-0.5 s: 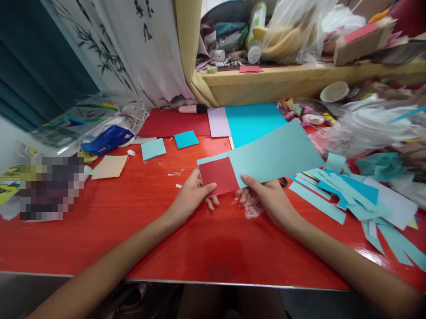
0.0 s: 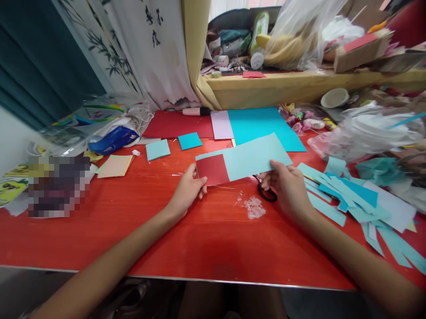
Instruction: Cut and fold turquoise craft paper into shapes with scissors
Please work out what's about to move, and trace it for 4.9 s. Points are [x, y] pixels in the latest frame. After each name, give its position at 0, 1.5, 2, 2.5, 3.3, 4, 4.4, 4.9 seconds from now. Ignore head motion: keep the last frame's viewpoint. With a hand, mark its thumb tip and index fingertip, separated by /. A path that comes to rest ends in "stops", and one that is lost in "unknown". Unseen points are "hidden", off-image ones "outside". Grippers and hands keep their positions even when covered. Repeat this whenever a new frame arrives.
small red paper square: [212, 170] [170, 143] [177, 133] [181, 127] stops
wide light blue paper strip: [248, 159] [236, 156] [189, 177] [196, 159] [176, 139] [169, 144] stops
large turquoise paper sheet: [263, 125] [263, 125] [263, 125] [263, 125] [263, 125] [263, 125] [272, 126] [293, 101]
left hand: [210, 177]/[209, 169] [167, 146]/[165, 148] unknown
right hand: [270, 162]/[263, 176] [266, 163]/[265, 166] [218, 164]/[214, 161] [221, 163]/[216, 156] [220, 166]/[213, 161] [212, 181]/[208, 180] stops

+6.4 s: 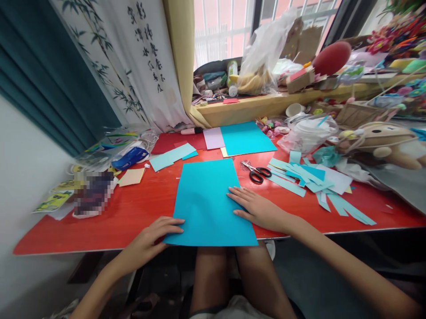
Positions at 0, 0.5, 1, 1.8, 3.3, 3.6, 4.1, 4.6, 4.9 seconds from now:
large turquoise paper sheet: [210, 201] [210, 208] [205, 195] [210, 178] [212, 177] stops
left hand: [168, 238]/[184, 233] [173, 225]/[178, 230] [208, 194]/[212, 196] [218, 166]/[218, 166] stops
right hand: [235, 215]/[227, 196] [232, 219]/[228, 200] [224, 207]/[219, 190] [241, 211]/[235, 192] [239, 226]/[238, 205] stops

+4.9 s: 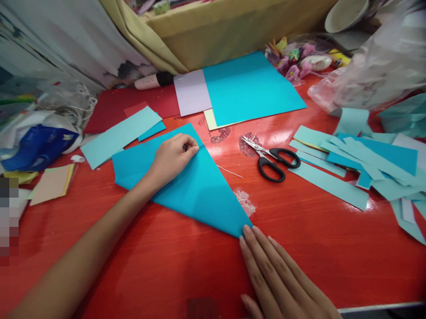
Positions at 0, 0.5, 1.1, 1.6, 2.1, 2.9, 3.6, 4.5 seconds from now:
large turquoise paper sheet: [188, 182] [188, 184] [181, 180] [181, 180] [178, 180] [175, 183] stops
black smartphone: [5, 199] [5, 199] [5, 199] [5, 199] [5, 199] [2, 206] outside hidden
left hand: [197, 147]/[197, 149] [197, 147]/[197, 148] [218, 267]/[232, 225] [189, 248]/[201, 209] [130, 211]/[134, 181] outside outside unknown
right hand: [245, 285]/[240, 243] [239, 310]/[240, 255] [248, 314]/[254, 287] [250, 318]/[255, 296] [250, 316]/[255, 294] outside/[265, 313] outside/[261, 318] unknown

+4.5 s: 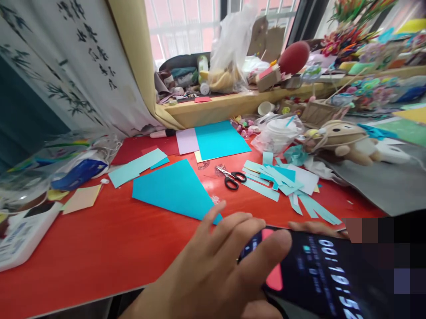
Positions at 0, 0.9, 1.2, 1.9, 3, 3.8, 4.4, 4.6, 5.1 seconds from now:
black smartphone: [319, 270] hidden hidden [345, 183] [273, 174] [274, 181] [264, 179] [268, 182] [268, 182]
left hand: [283, 318]/[281, 236] [172, 219]/[172, 197] [172, 218]/[172, 196] [171, 218]/[171, 196] [170, 218]/[173, 198] [171, 218]/[172, 200] [172, 219]/[178, 202] [175, 221]/[180, 200] [173, 236]/[181, 210]

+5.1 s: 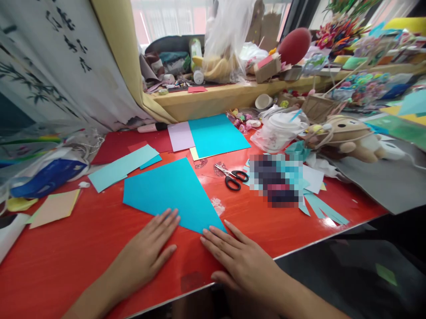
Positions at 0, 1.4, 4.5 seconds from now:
large turquoise paper sheet: [174, 192] [154, 223] [182, 194]
left hand: [170, 247]/[178, 217] [158, 238]/[148, 223] [169, 196]/[178, 187]
right hand: [215, 273]/[201, 241] [242, 237]/[229, 224] unknown

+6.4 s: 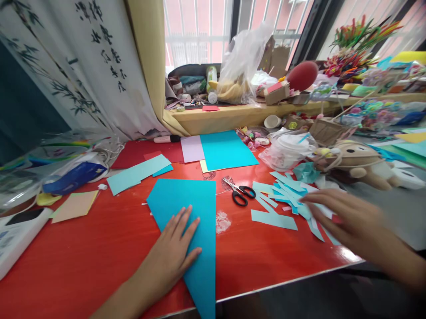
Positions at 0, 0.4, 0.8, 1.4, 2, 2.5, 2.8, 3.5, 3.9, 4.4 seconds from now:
large turquoise paper sheet: [190, 222] [185, 216] [181, 220] [174, 231] [169, 197] [155, 170] [155, 161] [157, 151] stops
black-handled scissors: [240, 191] [235, 187] [229, 185] [205, 185] [214, 182] [205, 220] [206, 225] stops
left hand: [198, 247]/[200, 218] [152, 262]/[172, 250] [150, 258]/[142, 234] [155, 234]/[153, 212] [143, 190]/[145, 191] [122, 177]/[127, 180] [115, 180]/[120, 183] [113, 185]/[119, 189] stops

